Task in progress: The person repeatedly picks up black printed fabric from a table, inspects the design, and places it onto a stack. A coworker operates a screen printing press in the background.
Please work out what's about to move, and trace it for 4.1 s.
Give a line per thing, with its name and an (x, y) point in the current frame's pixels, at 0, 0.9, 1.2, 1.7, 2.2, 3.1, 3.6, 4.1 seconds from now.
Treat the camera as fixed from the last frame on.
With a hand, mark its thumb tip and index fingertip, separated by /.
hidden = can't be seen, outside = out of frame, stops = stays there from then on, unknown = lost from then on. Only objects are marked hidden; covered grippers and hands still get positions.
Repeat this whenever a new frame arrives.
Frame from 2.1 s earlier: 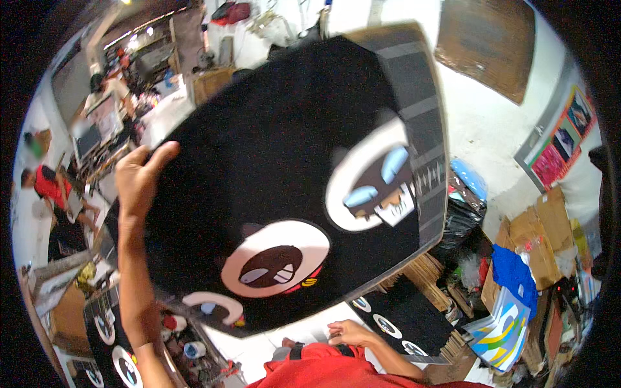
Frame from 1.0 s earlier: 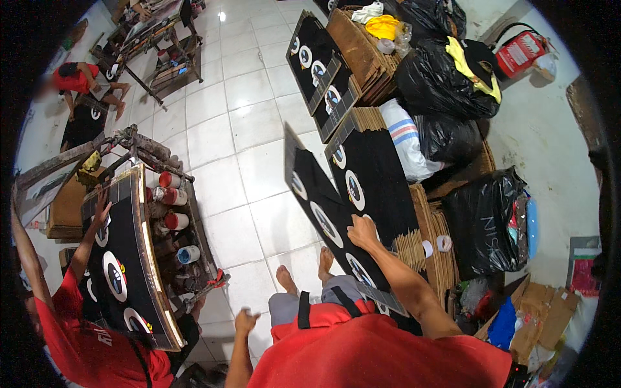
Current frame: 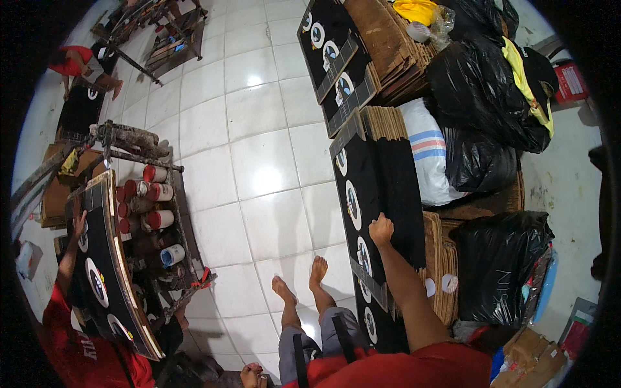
board with black cartoon-printed fabric: (355, 206) (355, 200) (372, 213) stops
left hand: (254, 363)/(254, 364) (256, 353)/(256, 354) (256, 339)/(254, 340) (233, 328)/(234, 328) (252, 339)/(251, 336) outside outside (248, 334)/(251, 331)
right hand: (375, 221)/(380, 218) (376, 220)/(385, 215) (373, 279)/(384, 271) (353, 323)/(360, 320) (354, 333)/(359, 329) (335, 332)/(335, 324) (325, 322)/(326, 316) (326, 305)/(329, 301)

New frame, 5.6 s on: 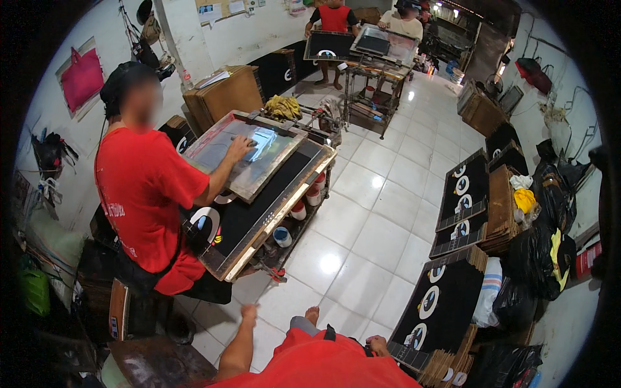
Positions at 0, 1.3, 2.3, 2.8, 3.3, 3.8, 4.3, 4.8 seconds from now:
board with black cartoon-printed fabric: (256, 199) (288, 219) (416, 339) (420, 374) (377, 347) (364, 358) outside outside
left hand: (257, 304)/(256, 307) (189, 273)/(186, 272) (403, 173)/(353, 191) (461, 340)/(442, 329) (381, 373)/(384, 364) outside/(372, 374) (278, 379)/(275, 368) (267, 377)/(262, 369)
right hand: (369, 340)/(367, 341) (343, 285)/(345, 275) outside outside (378, 378)/(383, 377) outside/(363, 387) outside outside

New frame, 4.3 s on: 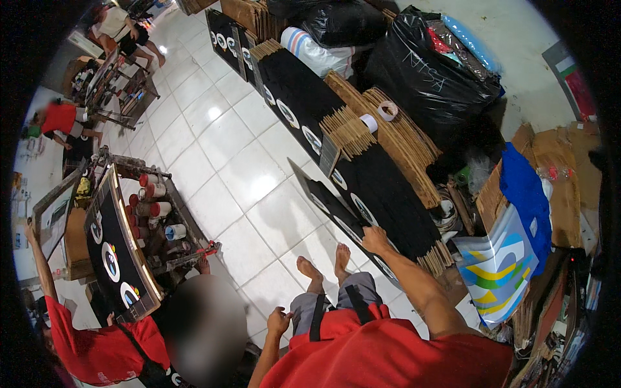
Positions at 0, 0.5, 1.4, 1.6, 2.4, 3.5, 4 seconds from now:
board with black cartoon-printed fabric: (349, 223) (366, 209) (361, 215) (364, 218) (322, 216) stops
left hand: (293, 313)/(282, 310) (288, 323)/(280, 322) (290, 314)/(286, 315) (284, 307)/(283, 309) (260, 279)/(261, 282) (265, 282)/(270, 284) (232, 289)/(235, 291)
right hand: (367, 238)/(367, 234) (381, 227)/(382, 225) (387, 236)/(390, 229) (385, 247)/(387, 239) (347, 222)/(351, 219) (307, 175)/(308, 177) (300, 189)/(300, 190)

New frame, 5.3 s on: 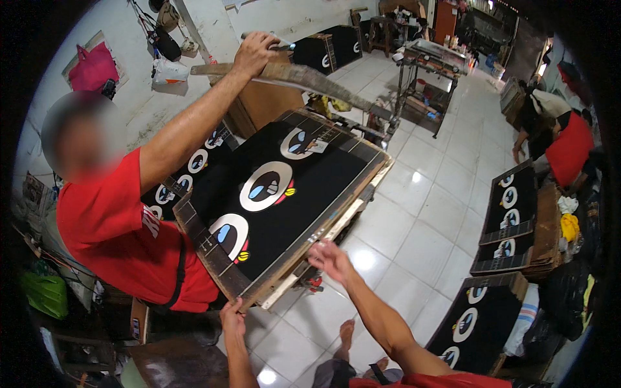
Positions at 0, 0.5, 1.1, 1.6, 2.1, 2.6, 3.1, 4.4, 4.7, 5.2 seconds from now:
board with black cartoon-printed fabric: (270, 189) (299, 205) (400, 251) (480, 267) (484, 267) (455, 290) (431, 297) (461, 302) (462, 304) (468, 304)
left hand: (239, 298)/(239, 297) (228, 315)/(232, 318) (315, 170)/(292, 145) (521, 88)/(484, 103) (543, 99)/(519, 106) (504, 297)/(498, 271) (447, 300)/(458, 272) (328, 354)/(324, 355) (334, 351)/(330, 352) (339, 346)/(335, 346)
right hand: (329, 246)/(322, 244) (361, 263)/(362, 256) (419, 383)/(428, 369) outside/(445, 375) (426, 377)/(433, 362) (506, 339)/(522, 328) (452, 312)/(456, 309) (467, 317)/(469, 318) (470, 319)/(472, 319) (473, 333)/(478, 334)

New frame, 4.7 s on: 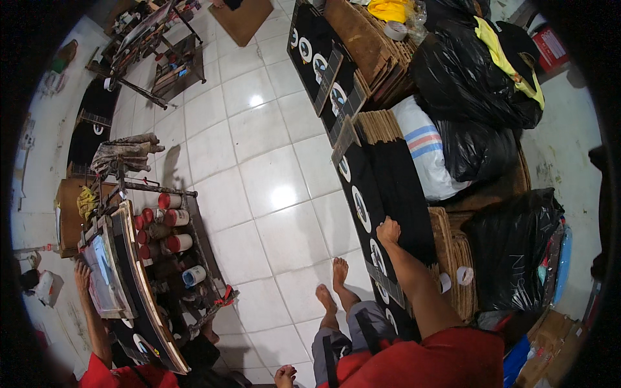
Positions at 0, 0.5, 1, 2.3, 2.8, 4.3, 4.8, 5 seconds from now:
board with black cartoon-printed fabric: (363, 208) (367, 208) (380, 218) stops
board with black cartoon-printed fabric: (130, 291) (130, 291) (130, 291) (130, 291) (130, 291) (140, 289) (137, 293) (152, 283)
left hand: (288, 366)/(288, 367) (286, 360)/(286, 360) (254, 358)/(254, 359) (239, 326)/(239, 327) (265, 348)/(265, 348) (197, 379)/(200, 378) outside outside
right hand: (382, 225)/(385, 221) (396, 242)/(404, 236) (408, 277)/(411, 274) (414, 285)/(417, 278) (397, 302)/(403, 299) (284, 340)/(286, 332) (161, 336)/(162, 336) (186, 343)/(180, 338)

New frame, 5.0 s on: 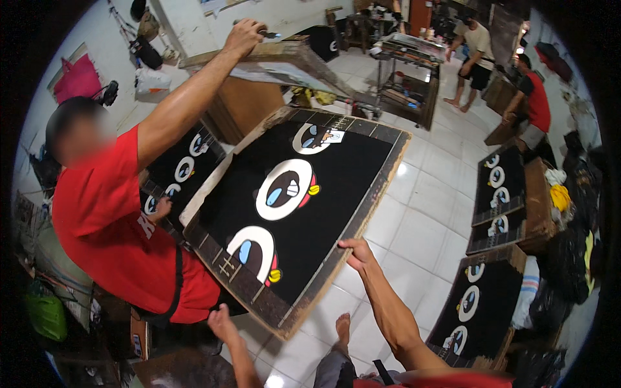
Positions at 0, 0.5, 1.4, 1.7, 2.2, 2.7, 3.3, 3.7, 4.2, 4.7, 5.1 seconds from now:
board with black cartoon-printed fabric: (289, 194) (349, 227) (445, 351) outside (412, 378) outside stops
left hand: (230, 305)/(223, 307) (222, 206)/(212, 196) (522, 323)/(508, 300) outside outside/(413, 369) (290, 368)/(283, 368) (298, 382)/(293, 380) (283, 380)/(280, 379) (292, 379)/(288, 378) (306, 377)/(302, 376) (316, 374)/(312, 373)
right hand: (343, 243)/(340, 236) (389, 343)/(395, 328) outside outside outside outside outside outside outside outside (408, 386)/(414, 383)

